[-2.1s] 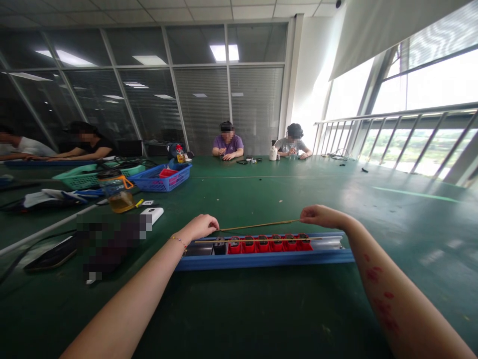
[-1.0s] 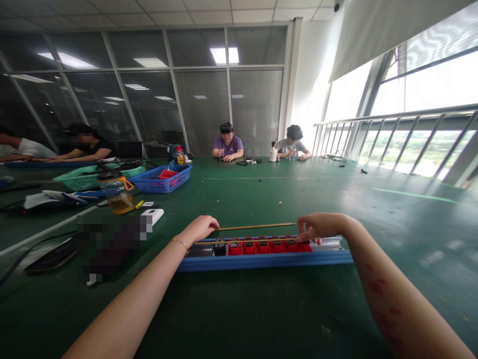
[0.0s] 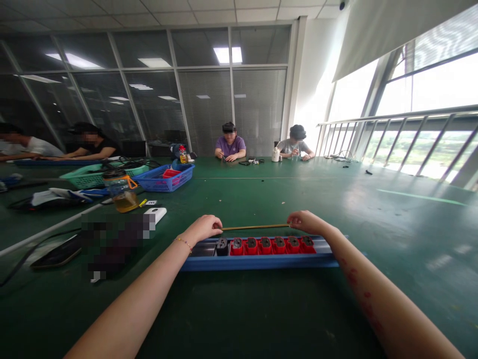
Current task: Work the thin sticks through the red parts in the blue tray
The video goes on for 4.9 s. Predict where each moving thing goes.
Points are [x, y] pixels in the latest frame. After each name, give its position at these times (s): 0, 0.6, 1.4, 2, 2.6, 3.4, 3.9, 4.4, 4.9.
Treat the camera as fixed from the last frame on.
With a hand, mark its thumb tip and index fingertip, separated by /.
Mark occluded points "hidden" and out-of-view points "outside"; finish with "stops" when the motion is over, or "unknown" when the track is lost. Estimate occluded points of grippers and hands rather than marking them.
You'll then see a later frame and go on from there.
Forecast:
thin brass-colored stick: [255, 227] [259, 228] [258, 228] [256, 224] [268, 223] [261, 234] stops
thin brass-colored stick: [255, 227] [259, 228] [258, 228] [256, 224] [268, 223] [260, 235] [260, 236] stops
thin brass-colored stick: [255, 227] [259, 228] [258, 226] [256, 221] [268, 221] [261, 237] stops
left hand: [212, 224]/[211, 223] [210, 222]/[211, 223] [204, 224]/[208, 225] [210, 217]/[210, 220] [220, 214]/[218, 215] [210, 238]/[211, 228] [209, 232]/[209, 228] [209, 235]/[208, 231] [209, 232]/[207, 232]
right hand: [280, 219]/[277, 218] [293, 223]/[284, 222] [284, 223]/[271, 217] [277, 224]/[273, 219] [298, 212]/[300, 221] [296, 230]/[299, 229] [298, 231]/[299, 227] [294, 234]/[294, 230] [293, 235]/[295, 232]

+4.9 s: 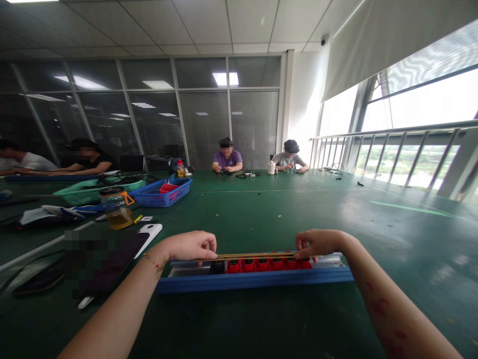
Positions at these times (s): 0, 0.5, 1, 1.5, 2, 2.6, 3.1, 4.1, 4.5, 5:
thin brass-colored stick: [256, 253] [254, 254] [255, 231] [253, 238] [256, 241] stops
thin brass-colored stick: [256, 255] [254, 257] [252, 255] [252, 255] [252, 255] [252, 254] [261, 240] [254, 241] stops
left hand: [206, 250]/[204, 250] [203, 249]/[200, 253] [193, 225]/[191, 226] [206, 232]/[205, 235] [203, 239]/[207, 241] stops
right hand: [287, 250]/[290, 247] [287, 251]/[289, 248] [300, 240]/[295, 232] [300, 247]/[301, 244] [296, 250]/[298, 248] [301, 247]/[301, 247] [296, 217]/[293, 223] [282, 235]/[279, 235] [283, 234]/[280, 234] [295, 258]/[287, 246]

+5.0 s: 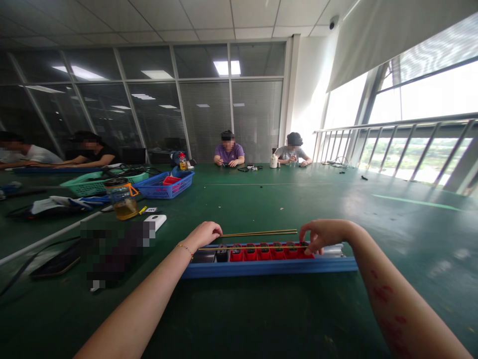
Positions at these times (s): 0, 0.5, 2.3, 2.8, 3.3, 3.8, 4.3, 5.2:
thin brass-colored stick: [258, 234] [259, 234] [228, 235] [255, 232] [253, 229] [259, 231] [260, 243] [264, 242]
thin brass-colored stick: [258, 232] [259, 232] [227, 235] [255, 233] [253, 230] [259, 231] [260, 243] [264, 244]
thin brass-colored stick: [254, 248] [256, 234] [227, 235] [255, 233] [253, 230] [259, 231] [260, 243] [264, 245]
left hand: [210, 228]/[212, 230] [209, 228]/[211, 230] [208, 228]/[212, 228] [205, 227]/[211, 229] [207, 226]/[209, 228] [209, 228]/[216, 226] [207, 238]/[218, 234] [217, 234]/[223, 236]
right hand: [298, 247]/[289, 236] [296, 216]/[290, 222] [261, 238]/[232, 230] [283, 227]/[271, 223] [280, 225]/[274, 224] [296, 228]/[284, 224] [303, 241]/[285, 229] [302, 240]/[287, 228]

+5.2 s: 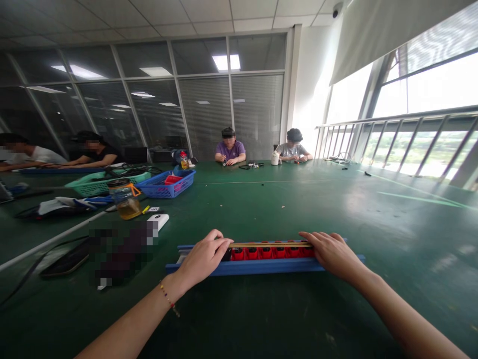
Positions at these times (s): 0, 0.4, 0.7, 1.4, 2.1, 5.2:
thin brass-colored stick: [265, 243] [265, 243] [267, 244] [258, 226] [262, 236] [264, 236]
left hand: [218, 236]/[224, 237] [224, 234]/[222, 242] [223, 235]/[221, 240] [212, 218]/[211, 220] [218, 230]/[217, 232] [217, 231]/[217, 232]
right hand: [304, 241]/[289, 228] [304, 240]/[288, 231] [305, 240]/[290, 231] [306, 243]/[302, 243] [302, 234]/[304, 240] unknown

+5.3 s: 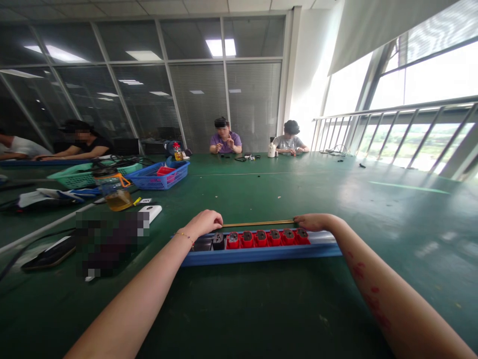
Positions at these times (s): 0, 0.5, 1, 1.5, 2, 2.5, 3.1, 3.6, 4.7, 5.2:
thin brass-colored stick: [258, 223] [257, 223] [255, 217] [257, 208] [260, 221] [260, 231] [257, 232] [258, 228] [257, 222] [259, 222]
thin brass-colored stick: [258, 223] [257, 223] [255, 217] [257, 208] [260, 222] [260, 232] [257, 233] [256, 233] [260, 227] [259, 228]
thin brass-colored stick: [258, 223] [257, 224] [255, 214] [258, 208] [260, 223] [260, 233] [257, 235] stops
left hand: [211, 220]/[212, 220] [206, 221]/[210, 221] [211, 212]/[211, 214] [215, 205]/[216, 209] [211, 217]/[213, 217] [211, 229]/[211, 228] [205, 228]/[202, 231] [208, 219]/[208, 221] [208, 218]/[208, 219] [212, 215]/[208, 219]
right hand: [290, 220]/[282, 222] [287, 218]/[280, 218] [279, 217]/[273, 209] [277, 206]/[277, 206] [289, 212]/[292, 218] [291, 227]/[292, 223] [290, 226]/[293, 223] [291, 226]/[294, 223] [300, 215]/[296, 215] [294, 214]/[291, 215]

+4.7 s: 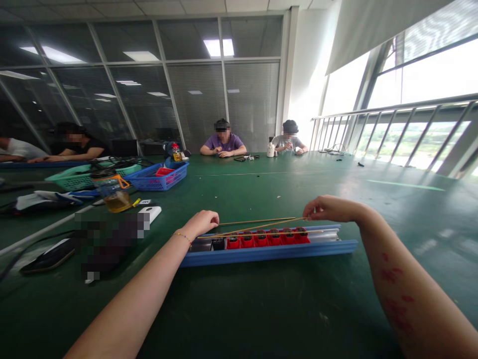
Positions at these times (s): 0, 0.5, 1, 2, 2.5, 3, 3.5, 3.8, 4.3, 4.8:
thin brass-colored stick: [252, 235] [252, 235] [252, 235] [258, 222] [254, 222] [254, 222] [260, 218] [259, 231] [255, 233] [256, 235]
left hand: [207, 218]/[207, 219] [212, 215]/[208, 219] [209, 219]/[208, 219] [211, 216]/[209, 218] [209, 220]/[209, 219] [206, 219]/[209, 220] [205, 218]/[208, 218] [205, 231]/[206, 228] [206, 227]/[205, 228] [212, 222]/[210, 226]
right hand: [299, 214]/[295, 214] [293, 213]/[290, 214] [281, 209]/[279, 209] [297, 211]/[297, 211] [280, 215]/[274, 212] [282, 215]/[276, 214] [296, 218]/[293, 216] [295, 225]/[298, 223] [294, 230]/[293, 222] [291, 228]/[291, 222]

